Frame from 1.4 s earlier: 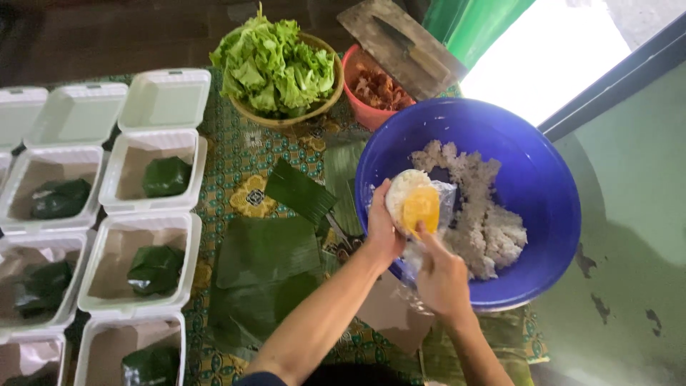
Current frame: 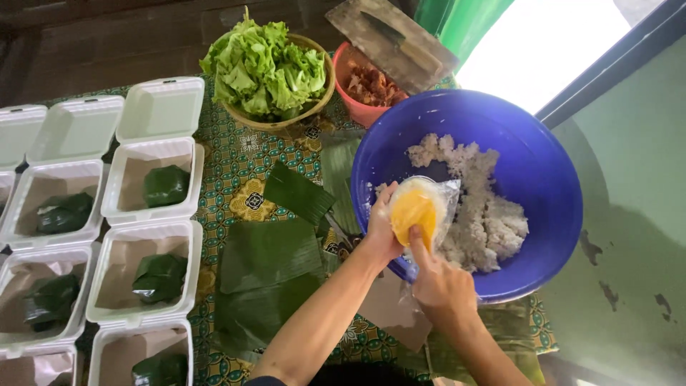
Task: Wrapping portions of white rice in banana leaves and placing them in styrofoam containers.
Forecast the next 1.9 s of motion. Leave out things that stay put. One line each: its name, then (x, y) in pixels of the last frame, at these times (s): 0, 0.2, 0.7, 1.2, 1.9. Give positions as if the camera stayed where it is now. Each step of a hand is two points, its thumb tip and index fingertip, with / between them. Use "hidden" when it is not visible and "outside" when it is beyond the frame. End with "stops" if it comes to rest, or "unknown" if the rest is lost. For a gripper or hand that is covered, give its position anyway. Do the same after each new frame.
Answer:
small clear bowl packed with rice: (416, 206) (412, 207) (403, 204) (378, 183) (378, 182)
yellow rice paddle covered in clear plastic: (415, 221) (419, 216) (421, 209) (427, 224) (403, 240)
left hand: (392, 187)/(417, 189) (388, 187)/(414, 187) (379, 186)/(411, 182) (339, 174)/(376, 161) (337, 168)/(380, 158)
right hand: (429, 271)/(415, 229) (450, 261)/(433, 228) (436, 249)/(426, 217) (443, 238)/(451, 241) (423, 253)/(427, 253)

